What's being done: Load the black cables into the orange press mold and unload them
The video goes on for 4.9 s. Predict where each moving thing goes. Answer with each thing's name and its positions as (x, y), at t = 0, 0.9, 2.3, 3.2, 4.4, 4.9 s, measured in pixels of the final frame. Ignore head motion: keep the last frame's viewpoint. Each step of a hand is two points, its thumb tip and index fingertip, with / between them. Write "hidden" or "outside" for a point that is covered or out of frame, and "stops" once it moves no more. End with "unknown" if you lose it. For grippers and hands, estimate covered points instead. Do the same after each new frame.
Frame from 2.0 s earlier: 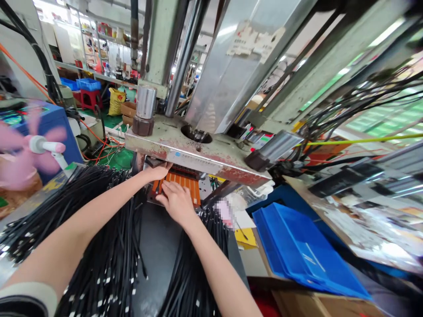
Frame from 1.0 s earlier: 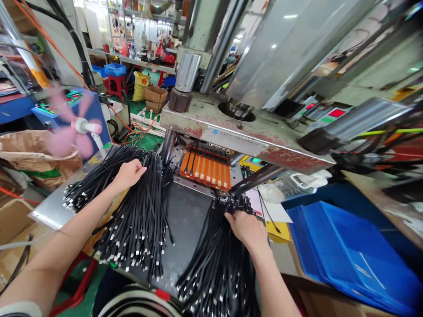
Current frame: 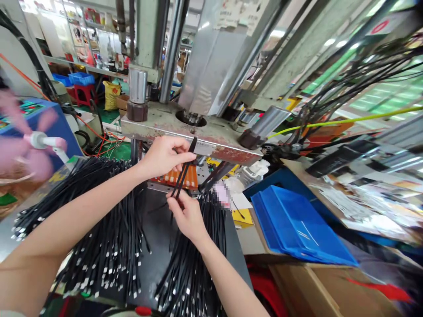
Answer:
black cable: (182, 172) (174, 176) (168, 167) stops
black cable: (185, 173) (176, 176) (173, 168) stops
black cable: hidden hidden hidden (187, 175) (172, 177) (175, 173)
black cable: hidden hidden hidden (190, 176) (178, 176) (181, 173)
left hand: (199, 156)/(187, 160) (168, 193)/(175, 179) (149, 184)/(145, 186) (216, 146)/(208, 146) (185, 163)/(185, 160) (181, 175)/(183, 168)
right hand: (170, 197)/(166, 198) (173, 165)/(169, 163) (203, 207)/(207, 213) (175, 192)/(174, 193) (186, 166)/(185, 168) (196, 179)/(196, 180)

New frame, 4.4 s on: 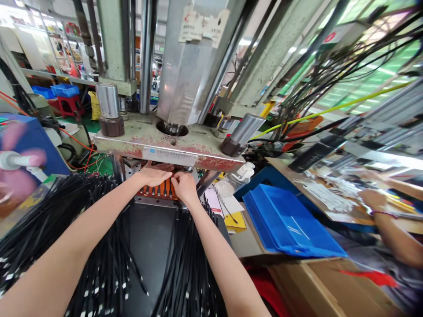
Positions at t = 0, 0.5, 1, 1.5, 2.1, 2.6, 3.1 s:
black cable: (159, 189) (162, 185) (164, 180) stops
black cable: (165, 188) (167, 185) (169, 181) stops
black cable: hidden hidden hidden (115, 215) (174, 204) (184, 198) (181, 189)
black cable: hidden hidden hidden (169, 218) (178, 202) (189, 198) (184, 190)
left hand: (171, 173)/(172, 170) (167, 188)/(170, 179) (98, 194)/(88, 200) (113, 184)/(113, 182) (191, 183)/(185, 184) (216, 172)/(204, 169) (175, 201)/(182, 196)
right hand: (173, 177)/(172, 178) (183, 190)/(185, 189) (199, 213)/(200, 220) (170, 230)/(168, 232) (172, 213)/(171, 220) (173, 217)/(169, 214) (179, 175)/(176, 176)

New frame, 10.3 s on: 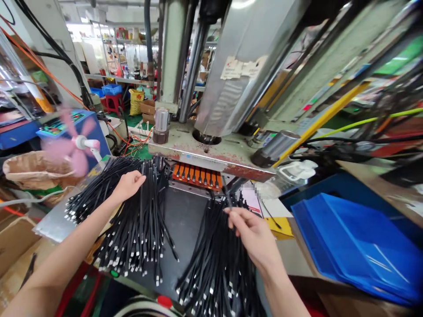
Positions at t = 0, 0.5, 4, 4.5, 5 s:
bunch of black cables: hidden hidden (201, 199) (205, 200) (183, 201)
black cable: (141, 198) (248, 206) hidden hidden hidden
left hand: (147, 177)/(142, 184) (216, 191)/(216, 199) (217, 196)/(214, 194) (219, 210)/(214, 207) (187, 212)/(190, 214)
right hand: (228, 212)/(224, 212) (211, 205)/(203, 208) unknown

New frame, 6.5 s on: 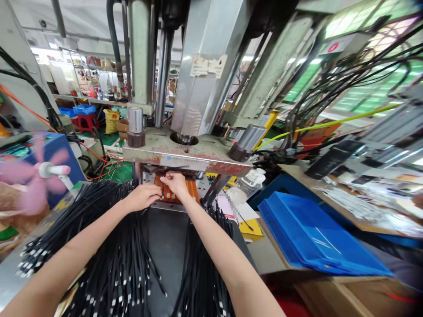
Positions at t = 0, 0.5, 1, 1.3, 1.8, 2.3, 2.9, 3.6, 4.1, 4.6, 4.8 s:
black cable: (162, 189) (155, 175) (160, 188) (165, 184) stops
black cable: (165, 189) (164, 178) (165, 188) (168, 185) stops
black cable: hidden hidden hidden hidden (162, 203) (211, 231) (179, 182) (181, 184) (174, 184) stops
black cable: hidden hidden hidden hidden (214, 231) (210, 232) (181, 182) (185, 186) (177, 184) stops
left hand: (160, 196)/(164, 196) (165, 194)/(168, 184) (165, 174)/(164, 173) (147, 197)/(141, 197) (162, 199)/(162, 199) (214, 207)/(202, 208) (176, 186)/(175, 181) (174, 190)/(177, 182) (169, 179)/(168, 174) (151, 205)/(147, 207) (154, 203)/(149, 206)
right hand: (161, 177)/(165, 181) (169, 176)/(168, 176) (179, 188)/(181, 188) (208, 226)/(213, 233) (210, 223)/(210, 228) (197, 212)/(196, 219) (172, 180)/(171, 183) (178, 176)/(177, 177) (192, 192)/(193, 194) (202, 223)/(205, 228) (206, 223)/(205, 227)

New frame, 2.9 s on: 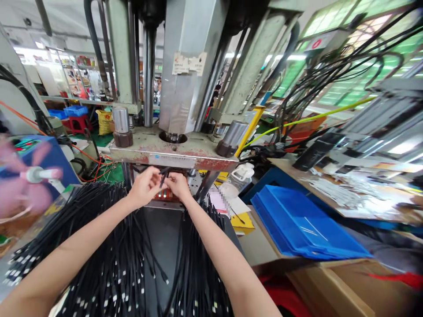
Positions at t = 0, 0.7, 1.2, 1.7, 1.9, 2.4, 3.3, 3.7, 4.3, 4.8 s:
black cable: (165, 180) (174, 183) (166, 182) stops
black cable: hidden hidden hidden hidden hidden (175, 227) (146, 187) (131, 194) (185, 189) (172, 188)
black cable: hidden hidden hidden hidden hidden (204, 209) (152, 188) (141, 193) (187, 189) (177, 188)
left hand: (166, 185)/(165, 180) (165, 190)/(169, 181) (161, 178)/(160, 174) (144, 205)/(140, 207) (146, 203)/(141, 207) (186, 203)/(186, 206) (188, 175)/(174, 179) (185, 180)/(182, 177) (168, 206)/(177, 199) (177, 180)/(177, 176)
right hand: (164, 179)/(163, 182) (170, 175)/(169, 176) (183, 190)/(185, 192) (195, 220)/(198, 225) (199, 220)/(198, 224) (207, 217)/(208, 208) (163, 227)/(161, 228) (162, 233)/(158, 236) (174, 178)/(171, 178) (177, 181)/(177, 183)

